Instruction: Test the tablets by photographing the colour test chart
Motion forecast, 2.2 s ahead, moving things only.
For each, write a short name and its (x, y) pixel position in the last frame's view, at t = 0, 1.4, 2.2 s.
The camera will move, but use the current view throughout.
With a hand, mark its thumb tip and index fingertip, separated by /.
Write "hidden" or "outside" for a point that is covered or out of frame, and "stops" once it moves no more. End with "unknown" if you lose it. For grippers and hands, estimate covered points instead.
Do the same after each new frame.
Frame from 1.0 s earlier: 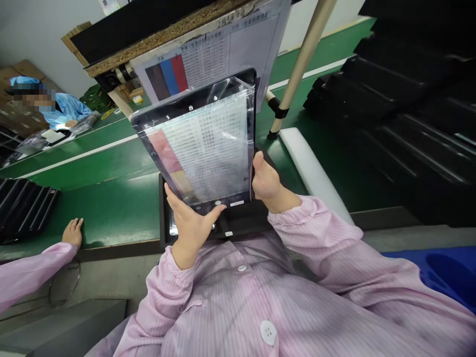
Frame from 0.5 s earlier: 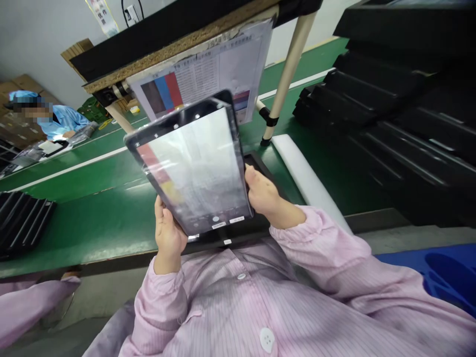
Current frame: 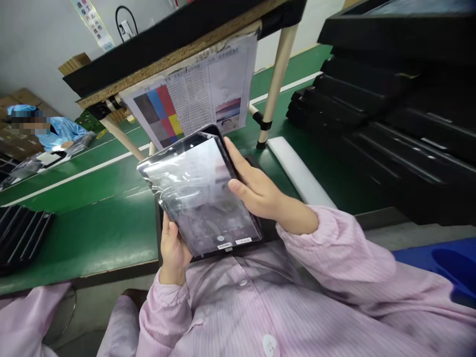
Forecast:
black tablet in wrinkled film with two labels: (201, 196) (237, 198) (237, 198)
left hand: (171, 218)/(166, 198) (182, 224)/(180, 214) (194, 224)/(195, 214)
right hand: (226, 182)/(220, 137) (255, 195)/(246, 194) (268, 200)/(258, 193)

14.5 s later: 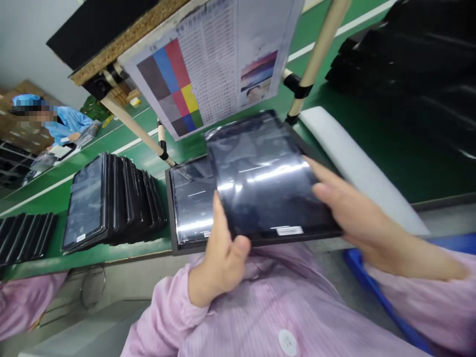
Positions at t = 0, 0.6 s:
left hand: (242, 239)/(215, 194) (209, 221)/(204, 199)
right hand: (299, 181)/(285, 156) (286, 183)/(272, 177)

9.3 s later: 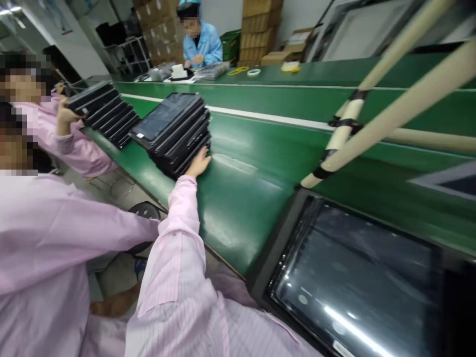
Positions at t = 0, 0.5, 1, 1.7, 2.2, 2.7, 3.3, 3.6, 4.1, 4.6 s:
black tablet with one label: (357, 288) (357, 288) (357, 288) (357, 288) (348, 298) (347, 292) hidden hidden outside hidden
stack of black tablets: (175, 134) (162, 142) stops
left hand: (212, 156)/(210, 148) (234, 194)/(235, 185) (240, 232)/(241, 217) (274, 292)/(285, 278) (304, 304)/(288, 258) (335, 306)/(321, 277) outside outside outside unknown

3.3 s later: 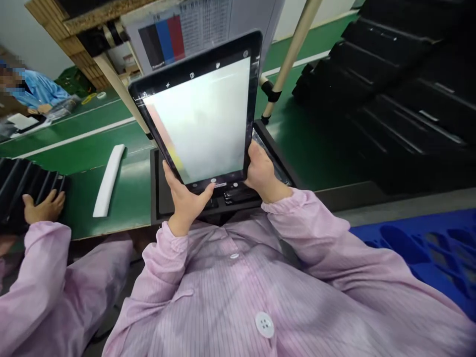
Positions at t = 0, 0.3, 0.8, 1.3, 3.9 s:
black tablet with one label: (269, 164) (269, 164) (269, 164) (269, 164) (256, 158)
black tablet with one label: (201, 119) (198, 117) (197, 117) (196, 118) (177, 181)
left hand: (212, 182)/(164, 160) (213, 183)/(162, 163) (215, 182)/(160, 162) (220, 189)/(162, 160) (246, 158)/(239, 161)
right hand: (249, 137)/(229, 133) (249, 139)/(228, 134) (246, 137)/(228, 136) (248, 137)/(229, 135) (280, 138)/(267, 148)

